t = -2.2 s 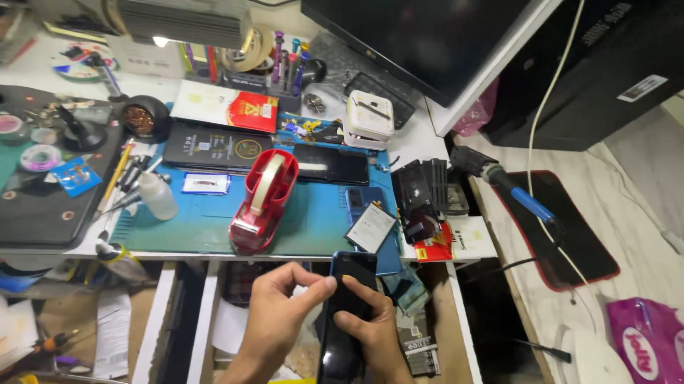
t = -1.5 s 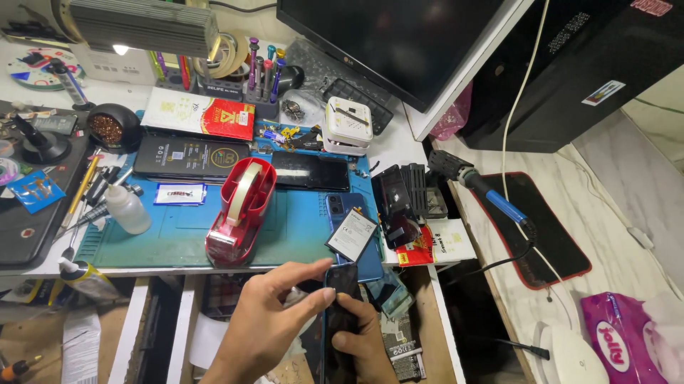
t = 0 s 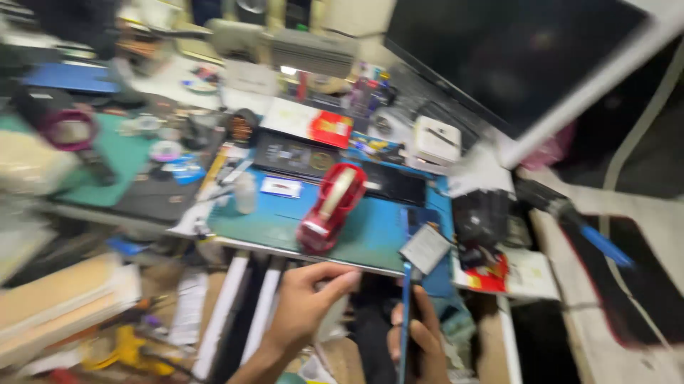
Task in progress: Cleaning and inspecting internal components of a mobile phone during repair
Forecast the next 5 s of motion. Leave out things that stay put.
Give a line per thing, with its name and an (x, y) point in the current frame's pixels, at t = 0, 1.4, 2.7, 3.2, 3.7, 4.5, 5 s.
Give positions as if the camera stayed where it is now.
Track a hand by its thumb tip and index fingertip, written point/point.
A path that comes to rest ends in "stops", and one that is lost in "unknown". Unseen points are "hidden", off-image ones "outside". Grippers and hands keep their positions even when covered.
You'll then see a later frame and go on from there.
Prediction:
crumpled white tissue: hidden (329, 343) (402, 234) stops
left hand: (356, 276)/(359, 274) (327, 321)/(331, 312) (416, 301)/(416, 249) (412, 281)/(421, 261) (409, 298)/(423, 257) (409, 294)/(423, 259) (400, 263)/(421, 261)
right hand: (415, 327)/(418, 290) (405, 315)/(409, 284) (411, 328)/(415, 294) (402, 327)/(408, 293) (404, 325)/(410, 293) (400, 325)/(407, 293) (397, 325)/(405, 293)

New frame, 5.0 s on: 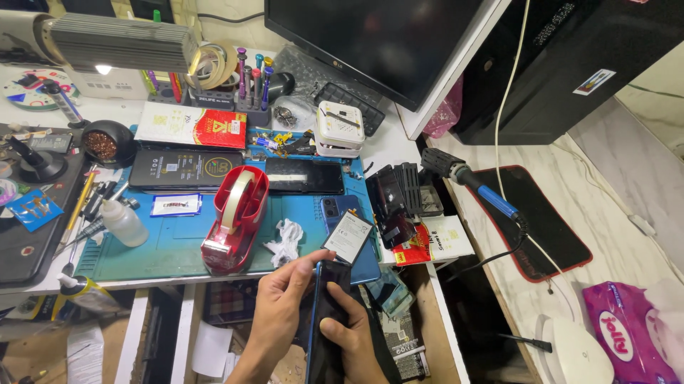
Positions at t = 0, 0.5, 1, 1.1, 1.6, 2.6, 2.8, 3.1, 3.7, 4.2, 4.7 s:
blue-edged smartphone with black screen: (326, 325) (330, 324) (327, 325) (325, 327) (333, 322) (345, 315) (349, 310) (347, 316) (347, 318) (350, 313) (353, 315)
left hand: (309, 263)/(334, 254) (323, 290)/(333, 252) (324, 253)/(330, 266) (318, 241)/(328, 252) (326, 285)/(319, 238) (338, 366)/(323, 314) (359, 346)/(337, 281) (340, 370)/(327, 315) (331, 363)/(326, 321) outside/(333, 303) (353, 380)/(335, 316)
right hand: (326, 322)/(332, 286) (328, 322)/(334, 286) (325, 326)/(330, 290) (325, 327)/(330, 288) (327, 315)/(335, 280) (340, 306)/(354, 274) (343, 304)/(357, 272) (343, 306)/(358, 274) (345, 307)/(359, 275) (346, 309)/(358, 276) (354, 305)/(365, 275)

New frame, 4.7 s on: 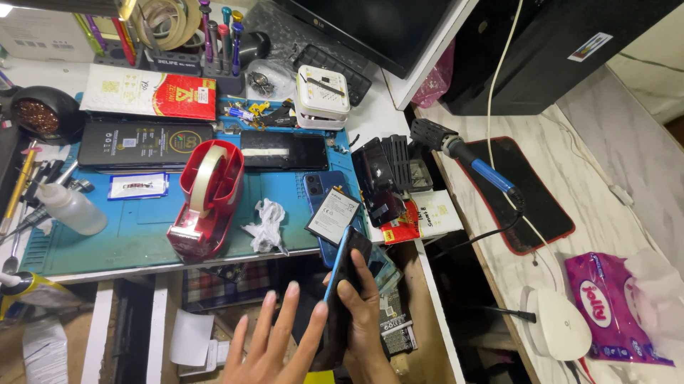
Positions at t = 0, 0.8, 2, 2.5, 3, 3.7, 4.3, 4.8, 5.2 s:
blue-edged smartphone with black screen: (340, 298) (333, 299) (329, 295) (327, 301) (329, 297) (329, 297) (324, 298) (325, 308) (323, 306)
left hand: (341, 368)/(321, 303) (303, 350)/(308, 326) (350, 332)/(319, 251) (349, 371)/(312, 282) (353, 354)/(316, 270) (347, 324)/(320, 247) (343, 311)/(315, 235) (271, 329)/(268, 326) (316, 296)/(308, 240)
right hand: (340, 288)/(351, 255) (336, 288)/(348, 256) (317, 303)/(330, 265) (321, 297)/(333, 263) (319, 295)/(332, 260) (314, 300)/(325, 266) (307, 304)/(317, 270) (320, 295)/(332, 261) (320, 298)/(331, 263)

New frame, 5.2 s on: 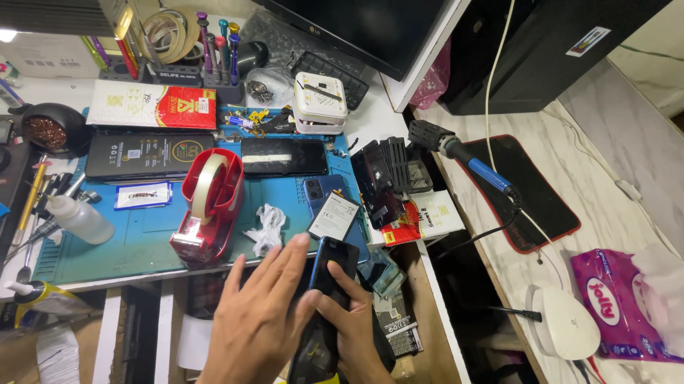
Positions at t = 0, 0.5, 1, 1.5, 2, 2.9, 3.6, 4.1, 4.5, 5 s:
blue-edged smartphone with black screen: (324, 308) (328, 308) (334, 298) (337, 297) (334, 304) (340, 307) (336, 303) (340, 303) (336, 305) (333, 306)
left hand: (314, 297)/(304, 243) (320, 369)/(301, 322) (342, 338)/(318, 274) (345, 329)/(320, 260) outside/(291, 327) (300, 375)/(281, 374) (291, 378)/(297, 349) outside/(285, 370) (330, 376)/(316, 311) (290, 365)/(299, 341)
right hand: (319, 300)/(331, 265) (325, 297)/(337, 264) (325, 295)/(338, 263) (325, 296)/(339, 262) (337, 289)/(352, 257) (345, 291)/(354, 259) (343, 290)/(353, 257) (344, 290)/(355, 257) (335, 296)/(349, 262) (332, 296)/(347, 262)

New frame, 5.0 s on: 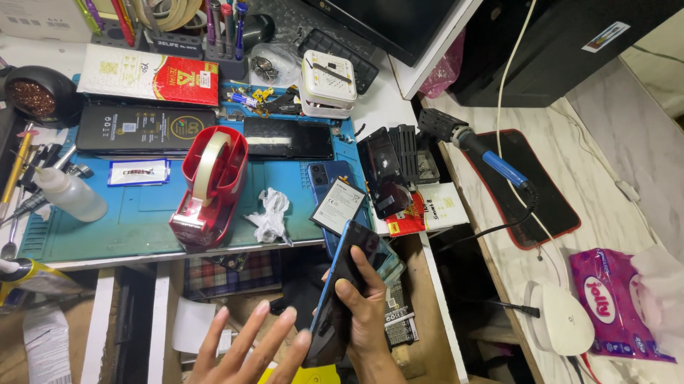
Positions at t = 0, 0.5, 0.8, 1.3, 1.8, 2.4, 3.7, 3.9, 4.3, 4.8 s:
left hand: (296, 354)/(307, 330) (301, 352)/(307, 326) (302, 360)/(304, 339) (326, 368)/(316, 304) (273, 377)/(279, 348) (317, 371)/(315, 313) (327, 370)/(318, 303) (306, 369)/(304, 304) (345, 343)/(332, 275) (300, 331)/(302, 291)
right hand: (338, 284)/(353, 250) (334, 283)/(350, 249) (335, 283)/(351, 249) (336, 282)/(352, 249) (339, 286)/(353, 250) (335, 298)/(344, 261) (327, 303)/(336, 266) (337, 296)/(346, 257) (336, 300)/(343, 262) (344, 293)/(349, 257)

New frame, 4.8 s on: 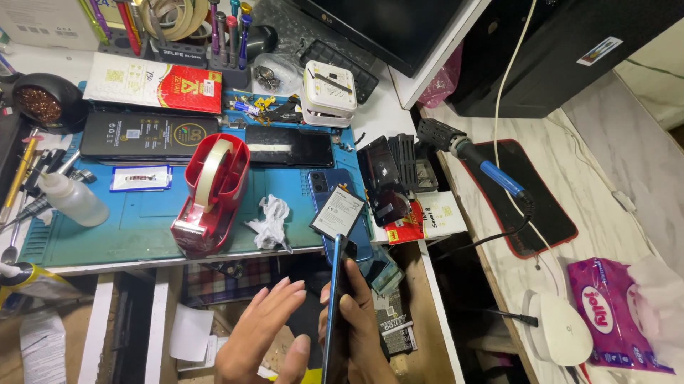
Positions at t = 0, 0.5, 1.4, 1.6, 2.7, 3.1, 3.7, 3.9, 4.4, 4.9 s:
blue-edged smartphone with black screen: (337, 309) (336, 311) (330, 315) (327, 316) (293, 337) (296, 335) (298, 333) (293, 337) (300, 334) (306, 334)
left hand: (302, 335)/(304, 296) (337, 379)/(326, 310) (283, 312)/(280, 310) (313, 338)/(300, 296) (267, 346)/(269, 350) (266, 348)/(271, 335) (242, 345)/(254, 355) (264, 350)/(269, 358) (198, 353)/(196, 348) (213, 348)/(198, 303)
right hand: (345, 299)/(350, 264) (339, 304)/(346, 266) (336, 313)/(334, 274) (332, 312)/(333, 274) (293, 328)/(300, 287) (298, 327)/(303, 287) (293, 327)/(299, 288) (292, 331)/(297, 288) (298, 327)/(300, 286) (310, 330)/(305, 289)

